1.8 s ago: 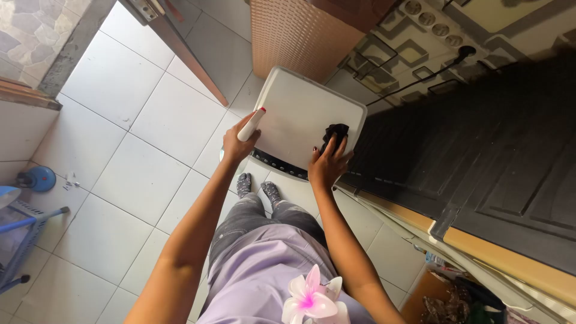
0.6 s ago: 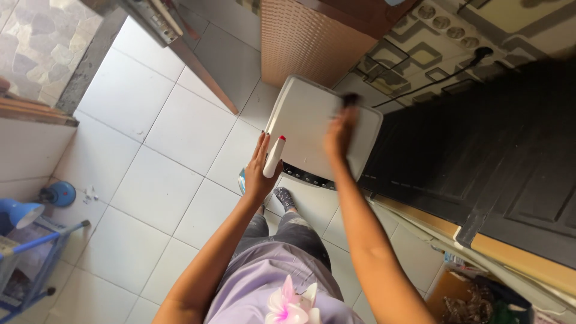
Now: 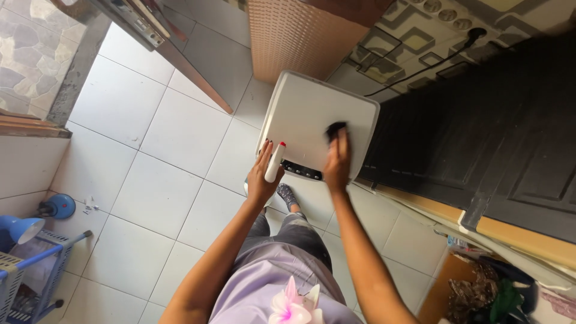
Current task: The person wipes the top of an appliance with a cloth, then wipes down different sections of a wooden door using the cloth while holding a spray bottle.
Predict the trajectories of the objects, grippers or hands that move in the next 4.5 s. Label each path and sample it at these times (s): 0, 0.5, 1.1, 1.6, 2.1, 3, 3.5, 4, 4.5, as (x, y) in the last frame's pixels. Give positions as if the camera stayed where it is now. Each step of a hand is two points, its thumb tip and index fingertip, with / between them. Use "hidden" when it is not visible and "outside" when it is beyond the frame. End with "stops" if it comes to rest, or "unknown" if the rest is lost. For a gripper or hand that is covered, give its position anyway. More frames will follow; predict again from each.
clear spray bottle with white and red trigger head: (271, 170) (272, 177) (215, 188) outside outside outside hidden hidden hidden
black cloth: (336, 131) (362, 103) (258, 116) (50, 73) outside outside hidden hidden hidden
left hand: (281, 170)/(270, 144) (285, 175)/(276, 153) (231, 181)/(199, 161) outside outside unknown
right hand: (334, 148)/(335, 134) (352, 120)/(359, 106) (263, 124)/(261, 114) (59, 83)/(48, 59) outside outside unknown

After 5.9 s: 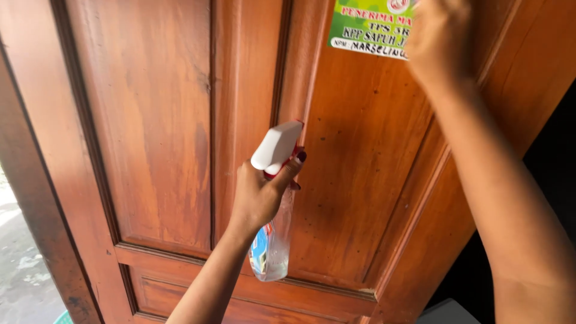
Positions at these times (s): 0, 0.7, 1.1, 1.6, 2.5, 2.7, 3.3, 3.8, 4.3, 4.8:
clear spray bottle with white and red trigger head: (275, 205) (331, 196) (401, 194) (483, 155) (475, 149) (456, 144) (437, 184) (409, 174) (360, 174) (319, 170)
black cloth: hidden (423, 105) (451, 110) (540, 89) outside (507, 43) (482, 142) (474, 109) (388, 153) (345, 139)
left hand: (300, 157)/(299, 156) (356, 152)/(358, 136) (432, 163)/(433, 139) (557, 97)/(525, 103) (548, 81)/(512, 98) (512, 80)/(491, 99) (500, 132)/(475, 120) (453, 126)/(438, 116) (397, 119)/(390, 115) (348, 116)/(345, 109)
right hand: (411, 14)/(397, 4) (439, 136)/(430, 102) (471, 134)/(461, 112) (560, 104)/(548, 91) outside (512, 91)/(508, 71) (502, 148)/(491, 135) (494, 119)/(484, 108) (407, 160)/(394, 149) (362, 117)/(359, 119)

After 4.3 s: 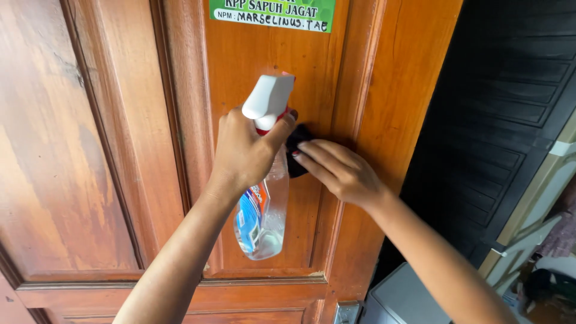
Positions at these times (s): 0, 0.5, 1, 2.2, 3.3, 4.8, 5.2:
clear spray bottle with white and red trigger head: (266, 173) (221, 176) (179, 177) (110, 176) (97, 182) (132, 180) (161, 180)
black cloth: (299, 148) (252, 140) (230, 108) outside (166, 100) (237, 111) (274, 112)
left hand: (289, 116)/(285, 112) (239, 118)/(239, 111) (192, 121)/(192, 112) (121, 127)/(124, 121) (106, 137)/(116, 138) (147, 137)/(161, 130) (178, 132)/(185, 136)
right hand: (317, 153)/(303, 144) (265, 117)/(262, 119) (250, 97)/(241, 89) outside (178, 123)/(172, 125) (248, 137)/(241, 136) (275, 133)/(266, 121)

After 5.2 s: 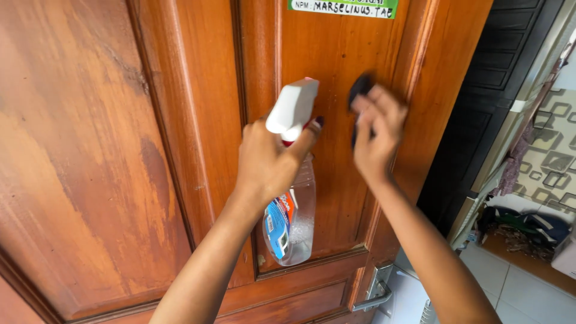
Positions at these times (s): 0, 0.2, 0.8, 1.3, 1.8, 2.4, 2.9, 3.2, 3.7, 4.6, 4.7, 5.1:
clear spray bottle with white and red trigger head: (292, 176) (282, 172) (262, 190) (298, 194) (358, 181) (406, 169) (435, 171) (442, 178) (413, 185) (376, 197) (377, 194) (382, 184)
black cloth: (360, 97) (320, 71) (270, 100) (343, 139) (414, 115) (423, 132) (427, 167) (520, 73) (455, 121) (388, 186) (382, 196) (380, 146)
left hand: (314, 127)/(303, 130) (298, 126)/(296, 117) (271, 146)/(273, 134) (313, 151)/(312, 139) (377, 142)/(369, 133) (425, 134)/(414, 124) (465, 135)/(446, 129) (471, 139)/(452, 140) (427, 154)/(416, 145) (382, 168)/(373, 155) (382, 163)/(374, 151) (389, 151)/(379, 144)
right hand: (360, 117)/(353, 107) (328, 111)/(319, 103) (307, 98)/(290, 93) (358, 145)/(341, 144) (415, 123)/(411, 122) (435, 131)/(427, 134) (437, 169)/(429, 167) (507, 89)/(504, 83) (453, 134)/(450, 133) (386, 190)/(386, 186) (379, 203)/(380, 199) (381, 159)/(383, 152)

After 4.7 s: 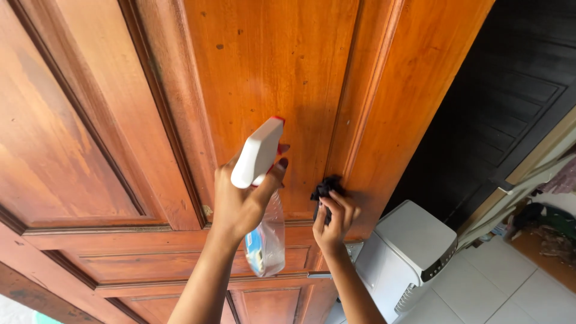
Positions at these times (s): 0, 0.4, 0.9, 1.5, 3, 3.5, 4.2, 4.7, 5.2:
clear spray bottle with white and red trigger head: (265, 202) (264, 194) (216, 214) (211, 239) (182, 233) (174, 219) (141, 233) (132, 229) (134, 216)
black cloth: (328, 191) (311, 135) (256, 160) (259, 204) (217, 157) (208, 105) (194, 211) (163, 82) (198, 134)
left hand: (279, 164)/(280, 145) (280, 152)/(278, 139) (221, 176)/(220, 157) (221, 209)/(211, 178) (176, 206)/(158, 174) (184, 193)/(176, 171) (143, 196)/(146, 176) (141, 192)/(151, 178) (147, 193)/(143, 182)
right hand: (323, 198)/(322, 194) (311, 151)/(313, 144) (266, 174)/(256, 170) (264, 206)/(256, 205) (239, 182)/(225, 178) (238, 133)/(215, 133) (204, 206)/(200, 204) (175, 107)/(163, 103) unknown

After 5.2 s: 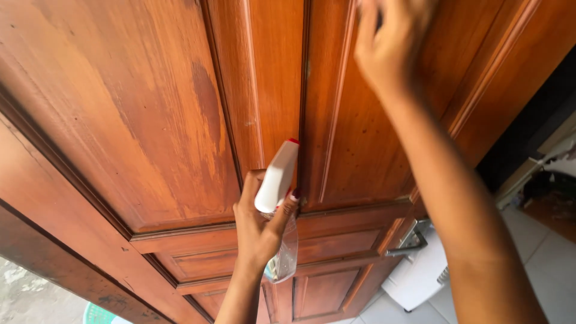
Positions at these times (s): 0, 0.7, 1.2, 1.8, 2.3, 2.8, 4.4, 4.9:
clear spray bottle with white and red trigger head: (281, 216) (292, 229) (328, 246) (343, 251) (338, 232) (277, 250) (297, 234) (305, 235)
black cloth: (319, 127) (327, 175) (368, 164) (388, 198) (358, 201) (303, 206) (409, 28) outside
left hand: (295, 192)/(281, 180) (307, 204)/(301, 188) (342, 228)/(335, 206) (355, 232)/(349, 206) (351, 208)/(340, 186) (288, 226)/(274, 202) (308, 210)/(299, 192) (314, 210)/(302, 194)

